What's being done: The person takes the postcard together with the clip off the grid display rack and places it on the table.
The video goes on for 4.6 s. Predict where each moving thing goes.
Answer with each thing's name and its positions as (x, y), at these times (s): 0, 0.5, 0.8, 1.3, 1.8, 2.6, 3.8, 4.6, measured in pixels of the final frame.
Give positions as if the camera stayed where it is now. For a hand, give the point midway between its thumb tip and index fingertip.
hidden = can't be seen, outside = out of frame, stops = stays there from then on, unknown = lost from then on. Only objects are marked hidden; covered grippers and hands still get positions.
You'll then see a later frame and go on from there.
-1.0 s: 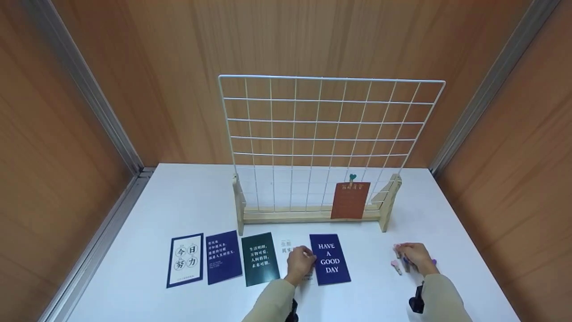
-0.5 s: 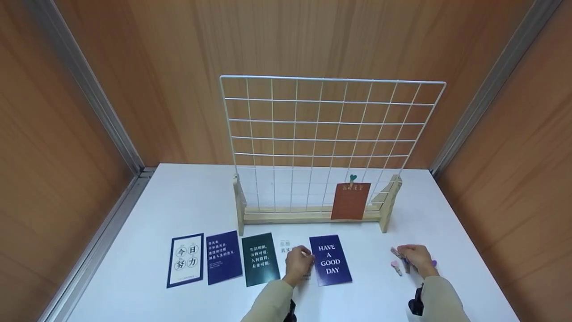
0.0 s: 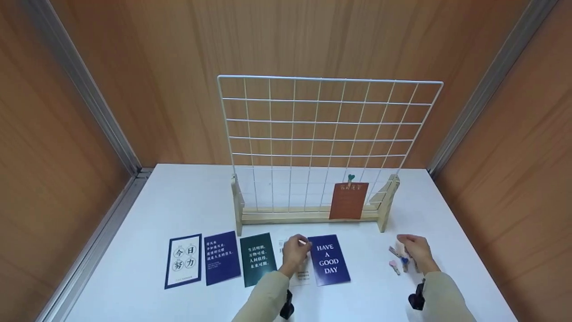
left hand: (306, 243) (310, 229) (313, 223) (316, 223) (320, 214) (327, 203) (329, 194) (332, 194)
right hand: (395, 237) (386, 218) (377, 209) (369, 204) (361, 195) (354, 180) (348, 176) (347, 176)

